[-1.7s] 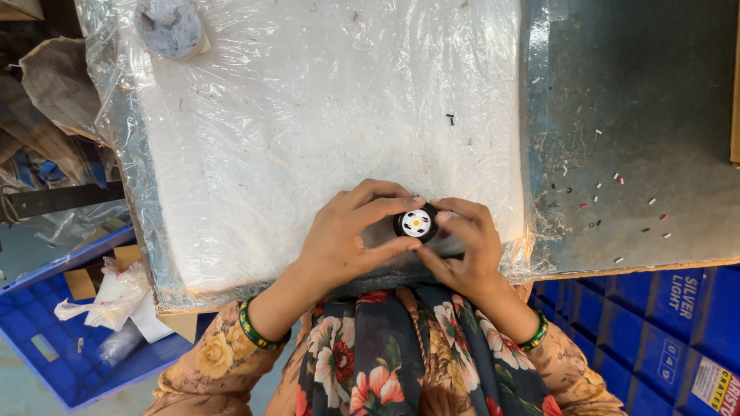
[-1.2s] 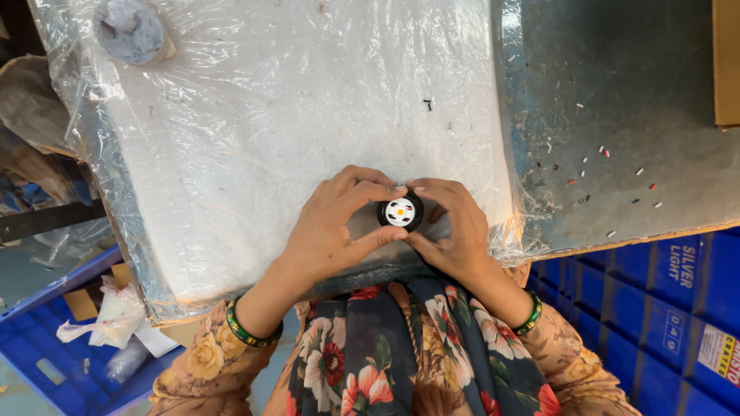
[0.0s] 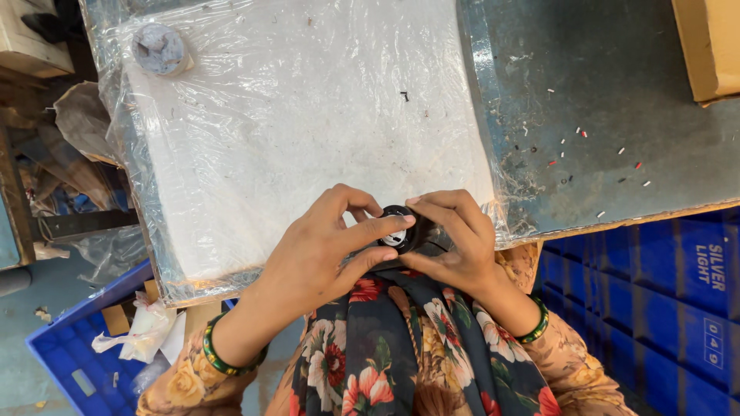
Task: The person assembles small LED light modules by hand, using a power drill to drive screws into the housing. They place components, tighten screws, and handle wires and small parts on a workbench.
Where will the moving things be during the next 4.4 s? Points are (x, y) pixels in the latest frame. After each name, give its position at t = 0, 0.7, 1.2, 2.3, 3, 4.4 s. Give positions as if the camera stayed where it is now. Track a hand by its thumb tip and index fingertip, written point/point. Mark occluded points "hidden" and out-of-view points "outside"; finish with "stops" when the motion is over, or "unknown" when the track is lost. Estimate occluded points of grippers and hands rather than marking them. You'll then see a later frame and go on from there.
black cylindrical LED module with white face and cable: (397, 229) (400, 229) (398, 206) (399, 212) (402, 215) (403, 206)
left hand: (392, 256)/(406, 219) (397, 254)/(413, 215) (397, 232)/(401, 188) (395, 231)/(392, 194) (394, 235)/(398, 199) (404, 233)/(409, 197)
right hand: (397, 248)/(416, 202) (400, 245)/(415, 199) (409, 224)/(406, 178) (416, 223)/(404, 184) (408, 219)/(405, 185) (447, 198)/(452, 183)

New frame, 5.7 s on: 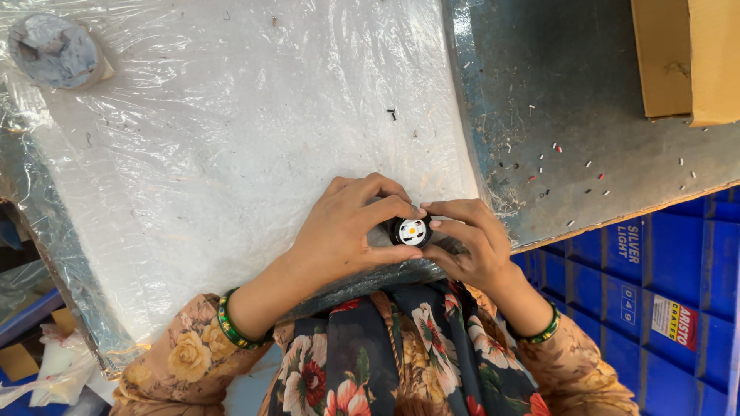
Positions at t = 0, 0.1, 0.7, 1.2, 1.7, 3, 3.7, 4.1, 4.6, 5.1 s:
black cylindrical LED module with white face and cable: (410, 230) (410, 229) (412, 228) (414, 228) (414, 230) (414, 227) (415, 227) (419, 225) (443, 262) (430, 237)
small black screw: (393, 116) (393, 116) (393, 116) (393, 116) (393, 116) (393, 106) (435, 216) (438, 210) hidden hidden
left hand: (415, 256)/(415, 218) (416, 254)/(415, 216) (417, 251)/(418, 216) (420, 256)/(420, 216) (418, 259)/(419, 220) (419, 252)/(418, 217) (418, 251)/(419, 214) (422, 250)/(421, 213) (445, 291)/(449, 251) (431, 264)/(437, 223)
right hand: (412, 247)/(436, 219) (412, 250)/(435, 219) (416, 245)/(425, 224) (413, 246)/(425, 228) (450, 217)/(477, 207) (396, 110)/(403, 101) (442, 220)/(443, 217) (449, 220)/(455, 209) outside unknown

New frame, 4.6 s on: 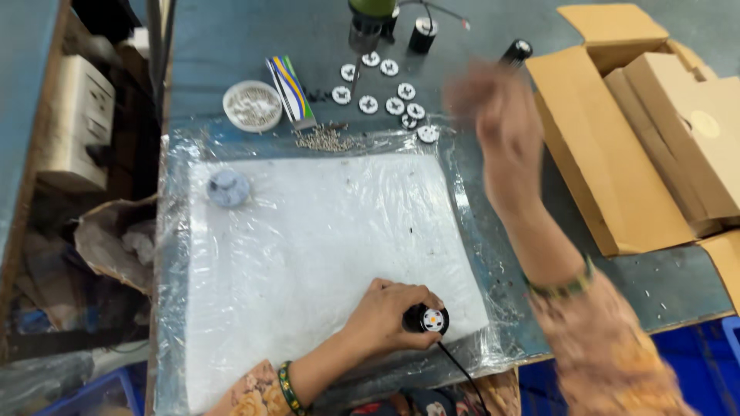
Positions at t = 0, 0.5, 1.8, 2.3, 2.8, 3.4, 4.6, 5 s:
black cylindrical LED module with white face and cable: (430, 319) (420, 295) (409, 285) stops
green electric screwdriver drill: (370, 17) (452, 94) (533, 283) (528, 282) (521, 282) (531, 296) (520, 293) (496, 287)
left hand: (434, 343)/(434, 310) (422, 318)/(424, 284) (413, 305)/(413, 274) stops
right hand: (488, 128)/(476, 95) (610, 62)/(497, 34) (625, 283)/(594, 300) (619, 289)/(596, 264) (597, 284)/(571, 281) (613, 319)/(596, 331) (614, 314)/(591, 319) (598, 293)/(574, 314)

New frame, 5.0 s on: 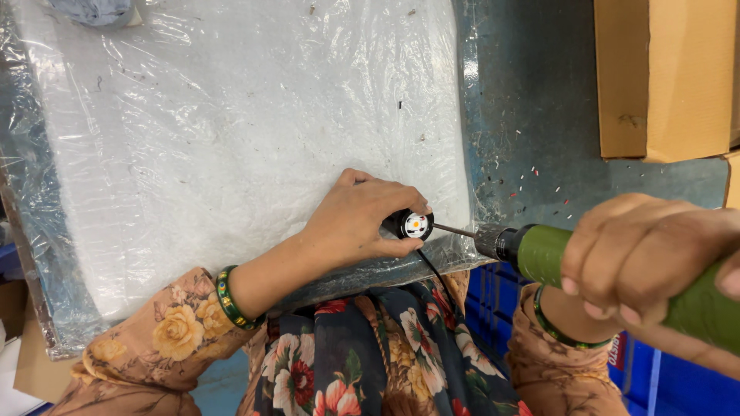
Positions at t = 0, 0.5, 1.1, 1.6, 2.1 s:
green electric screwdriver drill: (613, 269) (606, 266) (656, 251) outside outside
left hand: (419, 246)/(421, 213) (418, 246)/(421, 214) (419, 247)/(424, 210) (404, 179)/(400, 145) (420, 123)/(418, 115)
right hand: (726, 286)/(677, 306) (684, 286)/(671, 285) (738, 287)/(733, 281) outside outside

